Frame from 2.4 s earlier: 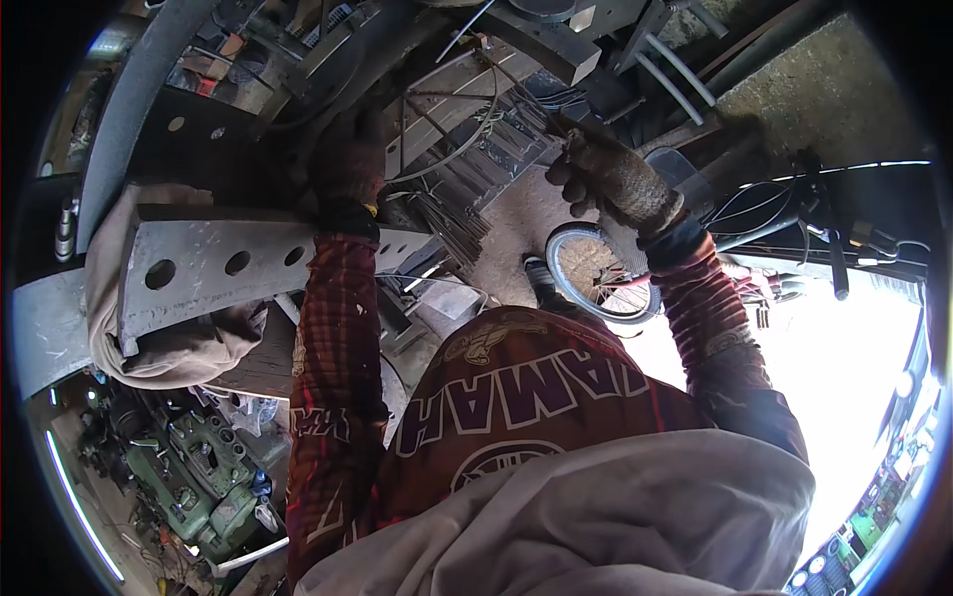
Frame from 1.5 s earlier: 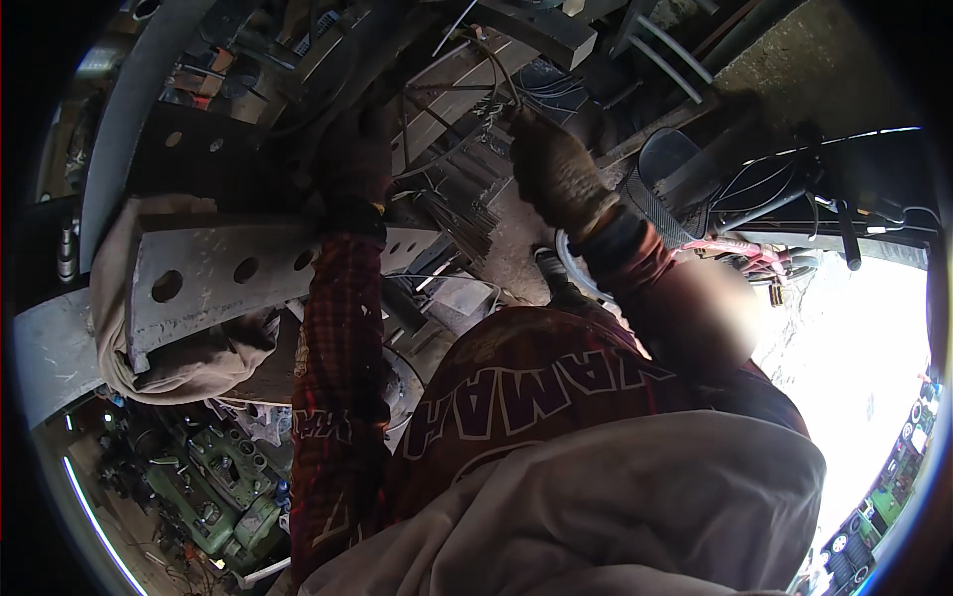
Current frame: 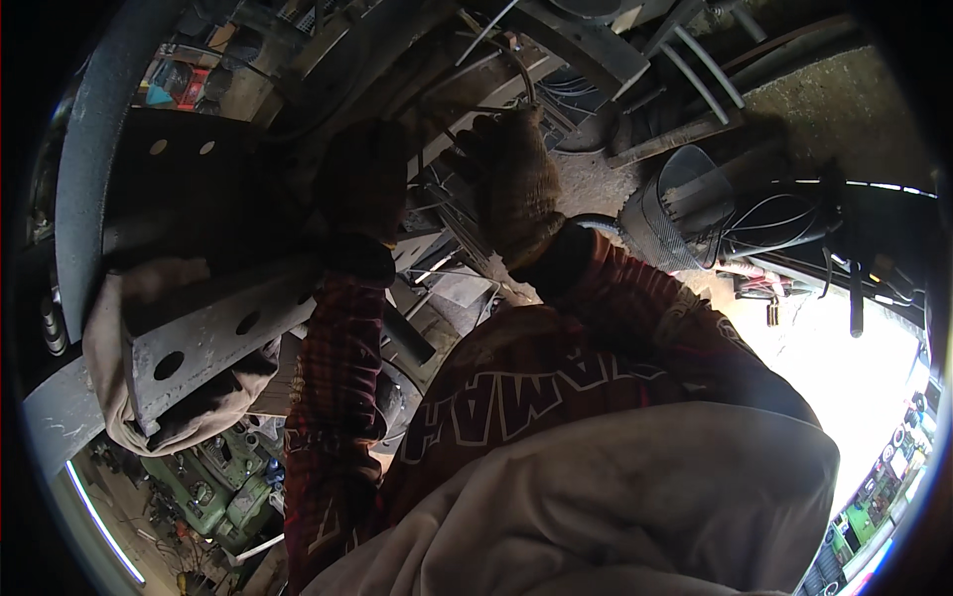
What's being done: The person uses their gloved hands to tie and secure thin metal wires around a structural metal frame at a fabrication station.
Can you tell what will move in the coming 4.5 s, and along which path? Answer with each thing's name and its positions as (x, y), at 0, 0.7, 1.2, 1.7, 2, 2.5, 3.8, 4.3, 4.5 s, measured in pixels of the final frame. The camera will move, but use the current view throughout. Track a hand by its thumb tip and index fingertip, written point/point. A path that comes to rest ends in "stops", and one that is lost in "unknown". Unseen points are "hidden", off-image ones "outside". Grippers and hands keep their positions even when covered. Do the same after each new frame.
curved thin steel rod: (532, 101) (501, 174) (530, 104) (534, 155) (567, 184) (591, 159) (571, 146) (534, 135) (536, 136)
left hand: (394, 145)/(389, 137) (395, 145)/(389, 138) (432, 129)/(410, 114) (545, 181)/(523, 179) (522, 225)/(515, 208) (591, 216)/(565, 182) (564, 234)/(552, 217) (498, 236)/(498, 213) (508, 227)/(502, 206)
right hand: (525, 104)/(481, 117) (530, 76)/(496, 90) (525, 116)/(515, 118) (508, 221)/(511, 191) (563, 237)/(575, 184) (587, 153)/(573, 163) (565, 83)/(511, 107) (518, 89)/(489, 93) (520, 78)/(490, 97)

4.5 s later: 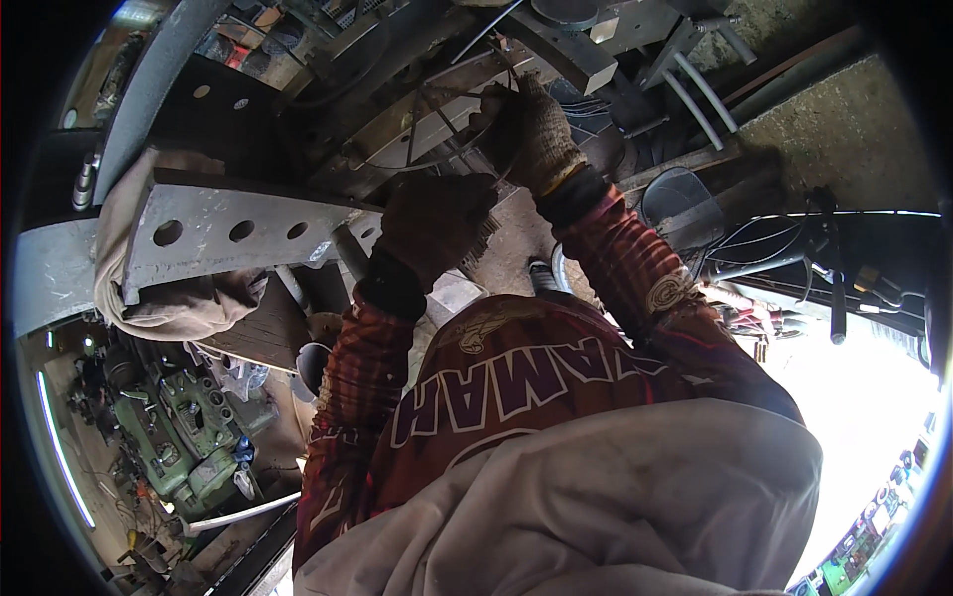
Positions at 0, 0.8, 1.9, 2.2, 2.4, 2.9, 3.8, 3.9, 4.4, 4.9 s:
curved thin steel rod: (523, 127) (520, 124) (512, 109) (514, 108) (514, 108) (512, 106) (512, 96) (512, 98) (516, 102) (508, 112)
left hand: (486, 203)/(484, 185) (493, 165)/(494, 134) (493, 157)/(496, 136) (488, 159)/(478, 130) (491, 168)/(485, 134) (490, 155)/(486, 137) (495, 142)/(476, 133) (494, 144)/(475, 136) (491, 164)/(470, 161) (465, 168)/(474, 136)
right hand: (517, 79)/(487, 91) (534, 108)/(497, 106) (504, 128)/(486, 123) (492, 151)/(485, 114) (490, 139)/(480, 111) (498, 118)/(489, 131) (487, 122)/(479, 116) (491, 118)/(481, 118) (502, 117)/(493, 142) (503, 134)/(486, 140)

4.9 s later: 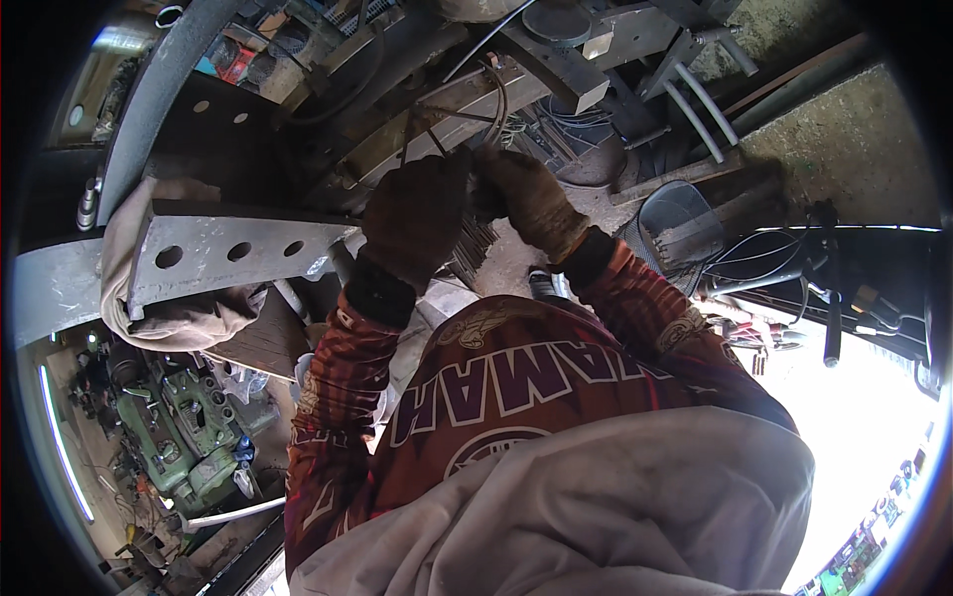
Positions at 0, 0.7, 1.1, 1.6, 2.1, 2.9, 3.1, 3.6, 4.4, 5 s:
curved thin steel rod: (499, 131) (502, 129) (503, 127) (498, 126) (495, 123) (495, 119) (495, 118) (497, 109) (502, 112) (503, 102)
left hand: (455, 188)/(465, 156) (473, 177)/(464, 165) (471, 175)/(461, 165) (464, 169)/(450, 176) (447, 168)/(431, 174) (470, 161)/(453, 159) (478, 155)/(456, 158) (475, 146)/(472, 135) (492, 155)/(473, 144) (503, 137)/(477, 141)
right hand: (493, 154)/(477, 159) (506, 119)/(496, 144) (506, 122)/(494, 140) (485, 145)/(481, 139) (472, 130)/(461, 142) (471, 146)/(470, 137) (469, 146)/(468, 131) (482, 146)/(483, 133) (485, 129)/(479, 135) (491, 154)/(482, 135)

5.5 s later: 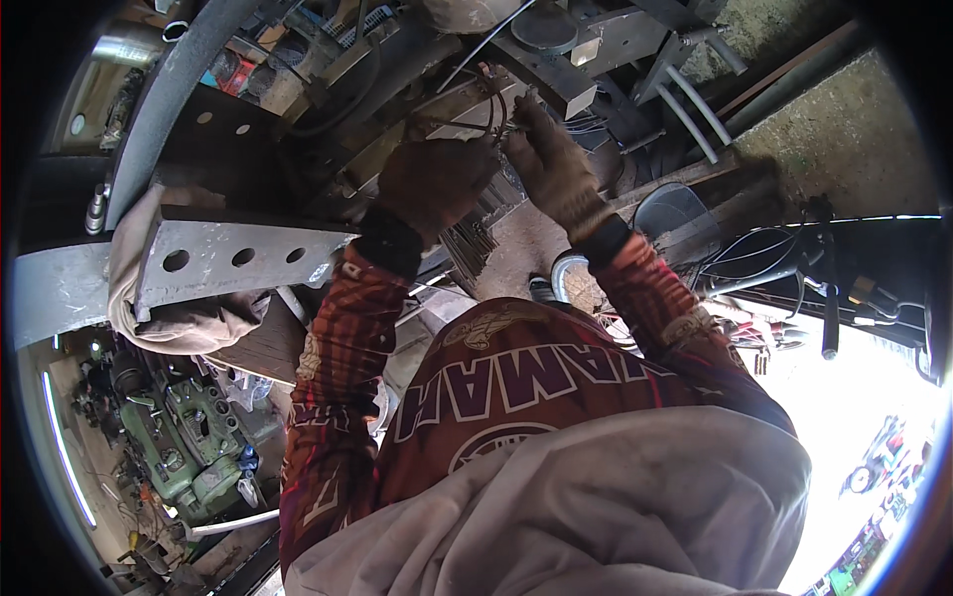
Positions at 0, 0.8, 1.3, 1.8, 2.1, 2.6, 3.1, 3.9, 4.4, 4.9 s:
curved thin steel rod: (500, 127) (525, 139) (512, 134) (502, 130) (495, 130) (500, 131) (496, 131) (491, 128) (492, 126) (494, 120)
left hand: (492, 167)/(472, 165) (513, 206)/(489, 169) (488, 192)/(481, 172) (479, 180)/(470, 166) (474, 172)/(467, 160) (477, 181)/(470, 167) (470, 180)/(464, 164) (456, 175)/(438, 171) (480, 164)/(457, 169) (466, 161)/(461, 153)
right hand: (501, 148)/(511, 108) (519, 160)/(515, 167) (495, 180)/(493, 161) (486, 155)/(491, 140) (499, 130)/(489, 134) (499, 140)/(490, 143) (494, 136)/(486, 147) (461, 167)/(466, 151) (470, 168)/(471, 148) (467, 149)/(463, 148)

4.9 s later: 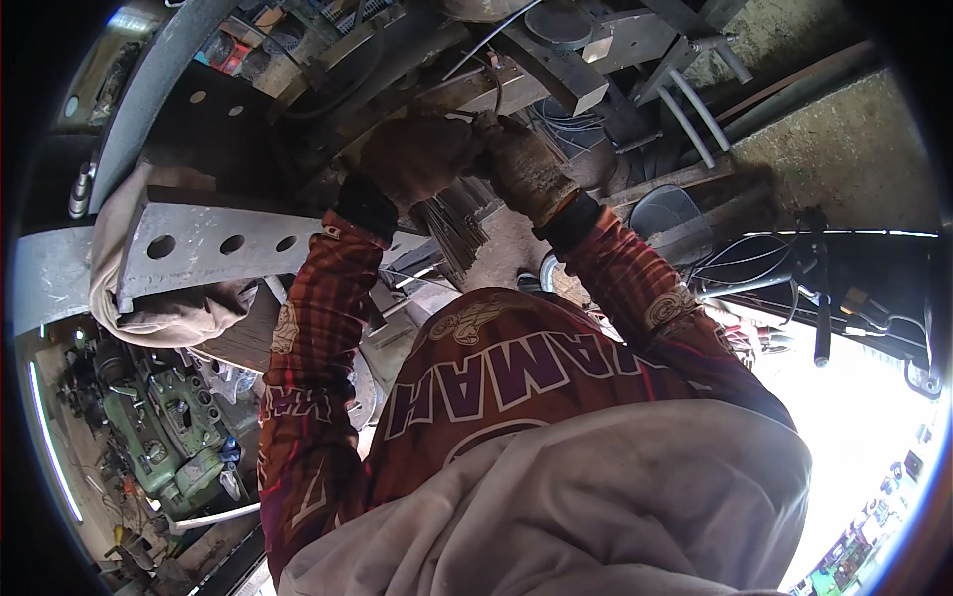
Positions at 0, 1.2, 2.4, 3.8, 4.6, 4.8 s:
curved thin steel rod: (496, 112) (497, 106) (394, 136) (259, 406) (285, 418) (288, 400)
left hand: (465, 153)/(461, 144) (488, 142)/(465, 141) (296, 192)/(382, 176) (278, 464)/(290, 423) (320, 432)/(315, 418) (317, 415)/(326, 402)
right hand: (467, 141)/(462, 139) (474, 135)/(479, 128) (532, 124)/(505, 125) (283, 362)/(269, 354) (308, 332)/(308, 305) (326, 337)/(327, 310)

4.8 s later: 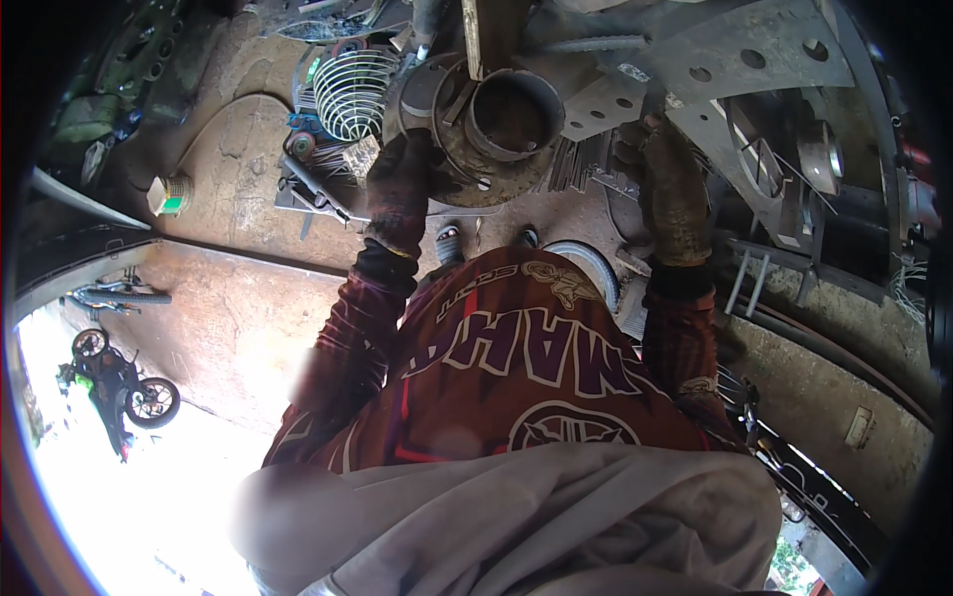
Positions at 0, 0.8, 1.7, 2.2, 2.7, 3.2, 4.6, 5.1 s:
curved thin steel rod: hidden hidden (803, 174) (795, 166) (723, 257) (727, 262) (738, 245) (750, 204)
left hand: (421, 136)/(432, 137) (448, 157)/(439, 126) (425, 127)/(378, 105) (527, 105)/(502, 64) (741, 157)/(749, 138) (743, 114)/(728, 92) (744, 116)/(723, 100) (746, 123)/(732, 104)
right hand: (657, 136)/(644, 118) (670, 194)/(665, 169) (815, 205)/(831, 195) (812, 211)/(814, 205) (741, 258)/(738, 247) (726, 266)/(734, 254) (756, 248)/(744, 238) (737, 202)/(734, 192)

